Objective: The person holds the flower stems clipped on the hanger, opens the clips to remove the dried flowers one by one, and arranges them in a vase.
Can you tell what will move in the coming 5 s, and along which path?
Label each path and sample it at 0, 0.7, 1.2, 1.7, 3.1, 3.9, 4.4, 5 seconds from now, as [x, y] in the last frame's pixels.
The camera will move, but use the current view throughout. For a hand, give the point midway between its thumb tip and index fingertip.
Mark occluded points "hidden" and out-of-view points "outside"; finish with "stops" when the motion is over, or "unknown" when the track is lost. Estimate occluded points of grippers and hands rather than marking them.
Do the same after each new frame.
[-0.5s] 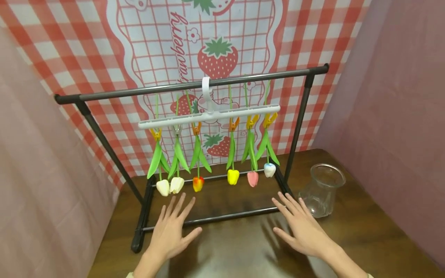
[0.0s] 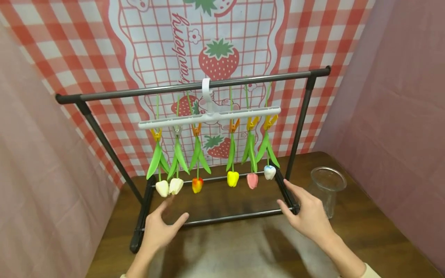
white tulip: [159, 160] [159, 160] [159, 160] [159, 159] [160, 166] [151, 211] [152, 246] [176, 228]
yellow clip: [156, 134] [156, 134] [156, 134] [156, 134] [157, 137] [159, 136] [159, 135] [158, 143]
left hand: [186, 203] [166, 180] [166, 174] [167, 171] [168, 175] [157, 226] [149, 264] [167, 237]
right hand: [284, 190] [236, 159] [194, 150] [173, 145] [160, 141] [162, 140] [161, 141] [167, 146]

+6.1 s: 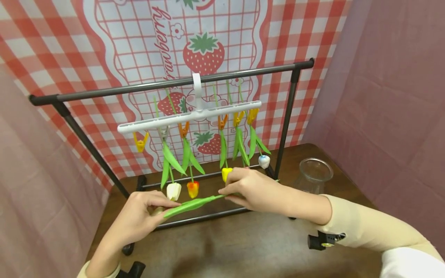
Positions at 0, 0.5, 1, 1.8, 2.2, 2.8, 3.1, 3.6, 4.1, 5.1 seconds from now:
white tulip: [196, 203] [203, 197] [212, 188] [289, 95] [323, 80] [329, 90] [325, 104] [320, 117] [315, 130] [308, 141]
left hand: [181, 207] [187, 202] [187, 197] [159, 166] [168, 164] stops
right hand: [227, 196] [235, 191] [246, 181] [311, 118] [327, 109] [331, 119] [325, 128] [322, 138] [317, 147] [313, 155]

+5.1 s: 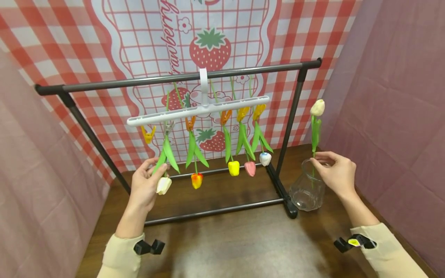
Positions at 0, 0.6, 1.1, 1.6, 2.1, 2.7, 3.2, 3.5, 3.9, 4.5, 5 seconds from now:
white tulip: [315, 141] [318, 163] stops
white tulip: [167, 152] [167, 152] [167, 152] [167, 152] [167, 152] [167, 152] [171, 150] [171, 151] [171, 153] [171, 157] [164, 181]
left hand: [169, 161] [170, 161] [171, 160] [173, 158] [175, 158] [175, 158] [175, 159] [175, 160] [176, 162] [177, 166] [169, 192]
right hand: [317, 156] [332, 138] [291, 124] [234, 127] [196, 129] [181, 129] [177, 127] [173, 127] stops

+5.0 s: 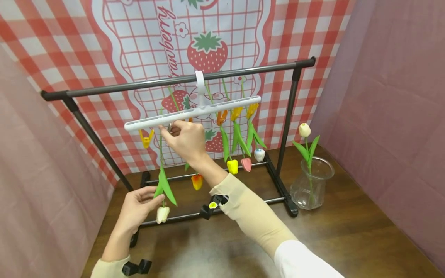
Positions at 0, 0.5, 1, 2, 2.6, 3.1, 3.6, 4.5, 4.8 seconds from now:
white tulip: [163, 180] [155, 204] [157, 203] [183, 199] [205, 186] [209, 183] [211, 180] [232, 161] [243, 142]
grey-white clip: [168, 128] [169, 129] [169, 131] [168, 118] stops
left hand: [169, 192] [158, 216] [158, 214] [173, 204] [194, 189] [198, 186] [200, 182] [190, 168] [185, 163]
right hand: [169, 130] [169, 131] [172, 132] [233, 133] [233, 180] [237, 179] [241, 174] [265, 155] [279, 143]

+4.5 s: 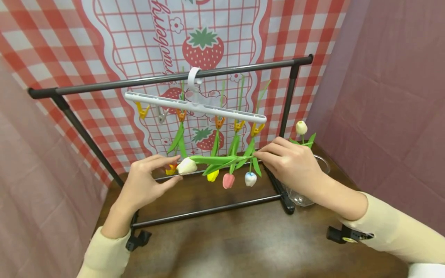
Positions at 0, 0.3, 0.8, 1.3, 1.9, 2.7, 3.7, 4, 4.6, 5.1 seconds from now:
white tulip: [228, 161] [240, 142] [267, 119] [296, 91] [316, 87] [314, 110] [302, 131] [303, 134] [298, 148] [298, 147]
left hand: [186, 168] [180, 163] [175, 157] [178, 152] [183, 152] [184, 156] [185, 158] stops
right hand: [262, 155] [277, 142] [298, 125] [320, 108] [324, 113] [320, 134] [312, 152] [312, 154] [315, 156] [320, 136]

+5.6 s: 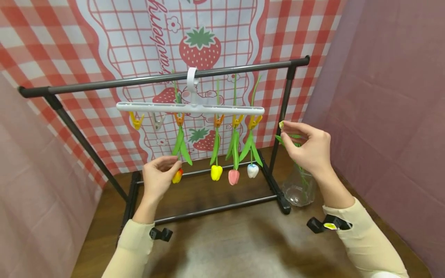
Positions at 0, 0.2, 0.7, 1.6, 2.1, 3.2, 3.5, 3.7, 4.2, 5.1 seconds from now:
orange-red tulip: [180, 144] [180, 144] [180, 144] [180, 144] [184, 150] [182, 154] [178, 160] [173, 174] [165, 210] [191, 221]
orange clip: [179, 120] [179, 120] [179, 120] [179, 120] [179, 120] [180, 122] [179, 122] [178, 122] [179, 122] [173, 129]
left hand: [185, 159] [185, 159] [186, 161] [187, 163] [188, 163] [185, 166] [180, 175] [175, 189] [160, 226] [175, 229]
right hand: [286, 128] [270, 130] [243, 133] [196, 130] [185, 124] [181, 124] [180, 124] [180, 124] [180, 126] [197, 164]

